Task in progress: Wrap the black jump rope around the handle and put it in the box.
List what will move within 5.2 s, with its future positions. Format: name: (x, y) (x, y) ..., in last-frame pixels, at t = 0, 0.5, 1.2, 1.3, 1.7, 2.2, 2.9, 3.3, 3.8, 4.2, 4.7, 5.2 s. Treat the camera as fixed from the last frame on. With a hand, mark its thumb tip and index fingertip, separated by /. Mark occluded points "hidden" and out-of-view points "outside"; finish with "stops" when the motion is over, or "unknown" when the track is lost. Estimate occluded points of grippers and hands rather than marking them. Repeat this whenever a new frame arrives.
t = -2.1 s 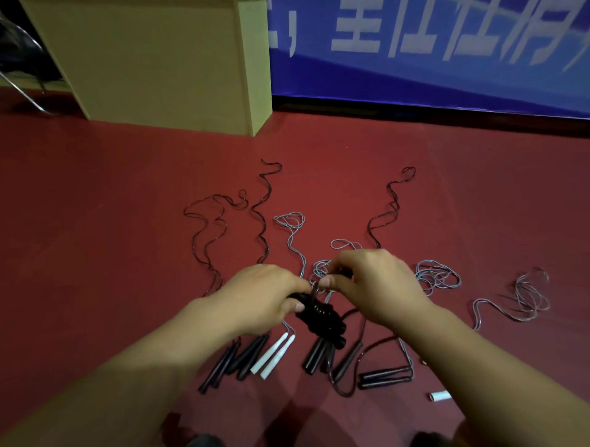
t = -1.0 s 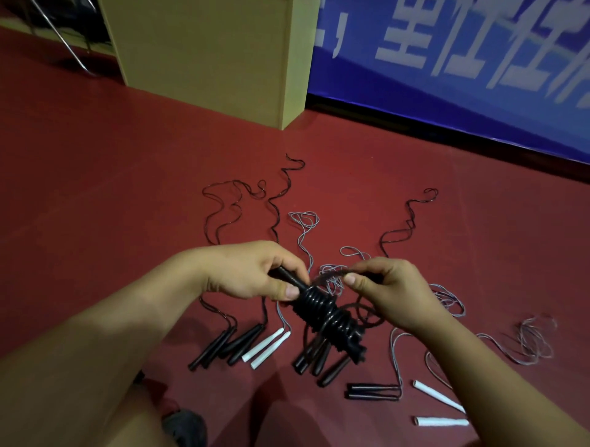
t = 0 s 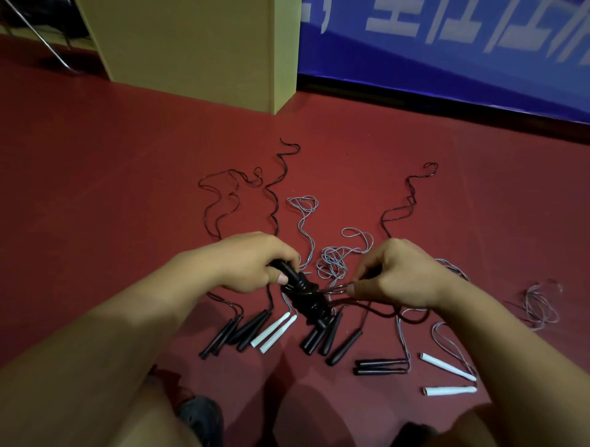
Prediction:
black jump rope: (307, 299) (304, 319) (350, 328) (360, 300) (344, 238) (306, 226) (294, 235) (296, 255) (330, 314) (365, 297) (329, 205) (318, 196)
left hand: (285, 280)/(295, 278) (285, 294)/(294, 295) (314, 302)/(324, 305) (319, 288)/(321, 289) (313, 243)/(311, 249) (283, 231)/(278, 237) (277, 236)/(270, 236) (279, 250)/(272, 248) (311, 292)/(314, 290) (328, 277)/(330, 280) (300, 217)/(310, 218) (295, 214)/(299, 217)
right hand: (347, 289)/(357, 293) (338, 287)/(339, 282) (330, 266)/(333, 274) (330, 281)/(339, 293) (326, 274)/(331, 293) (300, 274)/(308, 284) (328, 287)/(337, 281) (326, 253)/(327, 259) (347, 237)/(360, 234) (348, 236)/(365, 229) (324, 263)/(339, 277) (307, 281)/(322, 286)

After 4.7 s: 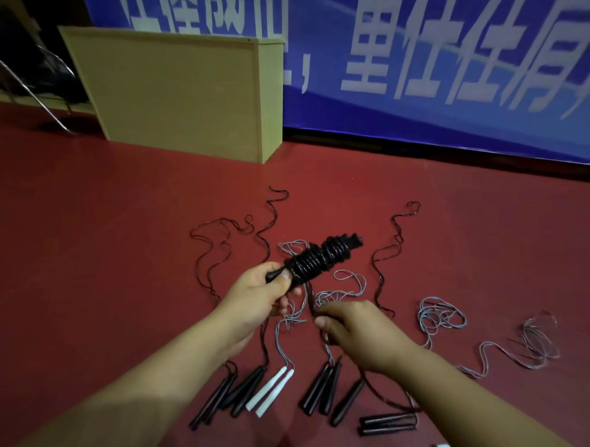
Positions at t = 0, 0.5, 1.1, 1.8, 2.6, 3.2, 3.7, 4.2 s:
black jump rope: (316, 259) (305, 252) (300, 262) (305, 320) (358, 381) (370, 318) (306, 251) (318, 267)
left hand: (290, 273)/(299, 274) (285, 269)/(289, 273) (277, 268)/(274, 278) (292, 308)/(286, 305) (331, 348)/(335, 351) (329, 306)/(338, 303) (278, 262)/(283, 264) (289, 270)/(297, 277)
right hand: (316, 318)/(331, 331) (299, 338)/(315, 342) (289, 342)/(315, 341) (313, 307)/(327, 297) (333, 292)/(359, 312) (338, 320)/(344, 328) (329, 284)/(329, 293) (320, 327)/(332, 339)

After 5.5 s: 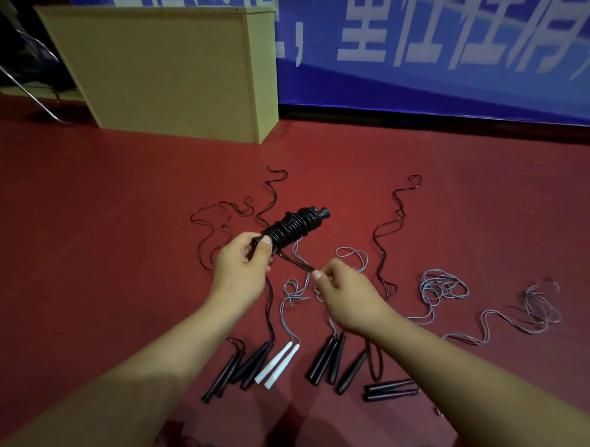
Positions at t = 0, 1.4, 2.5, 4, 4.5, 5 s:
black jump rope: (291, 228) (337, 338) (346, 342) (306, 268) (321, 300) (339, 254)
left hand: (265, 237)/(273, 243) (306, 313)/(308, 318) (311, 320)/(312, 325) (287, 267)/(289, 268) (315, 299)/(314, 297) (314, 216)/(330, 226)
right hand: (312, 270)/(321, 285) (344, 266)/(356, 279) (331, 275)/(340, 290) (310, 289)/(303, 279) (323, 302)/(327, 290) (343, 218)/(352, 223)

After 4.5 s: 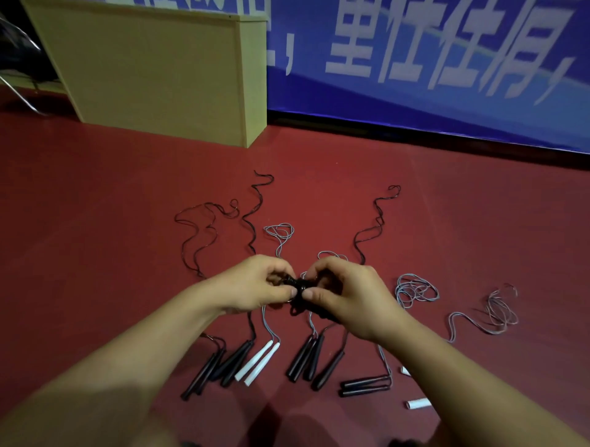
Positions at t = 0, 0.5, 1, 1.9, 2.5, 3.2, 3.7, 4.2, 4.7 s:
black jump rope: (302, 293) (320, 252) (295, 282) (295, 258) (292, 275) (289, 282) (296, 280) (298, 261) (298, 260)
left hand: (297, 293)/(296, 292) (298, 217)/(313, 227) (291, 245)/(297, 248) (315, 237)/(314, 231) (312, 255)/(318, 253) (315, 259)/(315, 257) (322, 263)/(321, 256) (316, 264)/(317, 253) (316, 266)/(314, 261)
right hand: (303, 294)/(308, 284) (323, 220)/(331, 224) (310, 257)/(309, 248) (326, 213)/(312, 222) (314, 233)/(312, 240) (316, 249)/(309, 244) (316, 238)/(316, 239) (310, 238)/(305, 244) (310, 234)/(318, 249)

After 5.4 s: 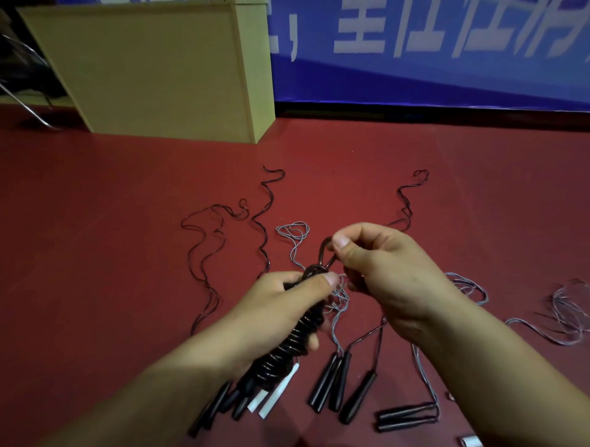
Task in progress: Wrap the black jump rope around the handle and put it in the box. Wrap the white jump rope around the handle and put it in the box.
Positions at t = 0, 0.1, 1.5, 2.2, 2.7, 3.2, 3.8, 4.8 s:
black jump rope: (290, 336) (280, 343) outside hidden hidden hidden hidden hidden
white-handled jump rope with grey cord: (558, 324) (558, 324) (558, 324) (558, 324) (558, 324) (483, 413) (484, 424) (471, 357)
left hand: (342, 276)/(328, 298) (333, 284)/(317, 305) outside (129, 418)/(123, 422) (368, 376)/(352, 367) (432, 405)/(419, 411) (426, 405)/(422, 406) (434, 358)/(433, 365)
right hand: (330, 238)/(331, 249) (316, 245)/(315, 255) outside (140, 419)/(170, 411) (394, 349)/(402, 348) (462, 419)/(468, 398) (476, 438)/(484, 419) (458, 327)/(456, 347)

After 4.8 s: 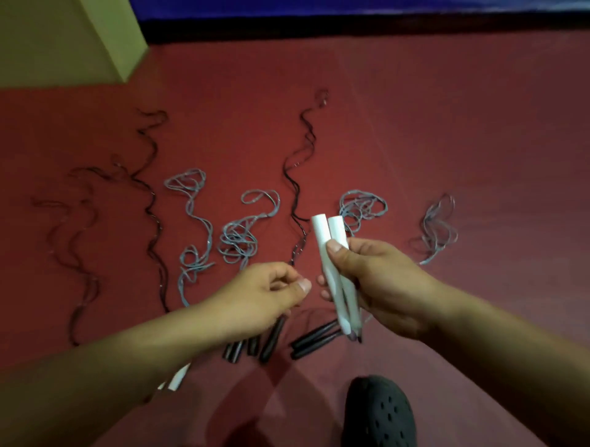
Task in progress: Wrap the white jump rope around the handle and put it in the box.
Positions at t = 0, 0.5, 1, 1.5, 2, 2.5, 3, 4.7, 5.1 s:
white-handled jump rope with grey cord: (337, 274) hidden hidden outside outside outside outside (5, 255) outside
left hand: (309, 285)/(308, 293) (78, 305)/(33, 419) outside outside (12, 296)/(11, 311) (47, 276)/(87, 283) (62, 295)/(64, 311) unknown
right hand: (324, 245)/(323, 267) outside outside outside/(52, 330) (140, 228)/(163, 242) (143, 175)/(157, 195) (112, 183)/(117, 204) (125, 241)/(126, 248) (85, 272)/(66, 250)

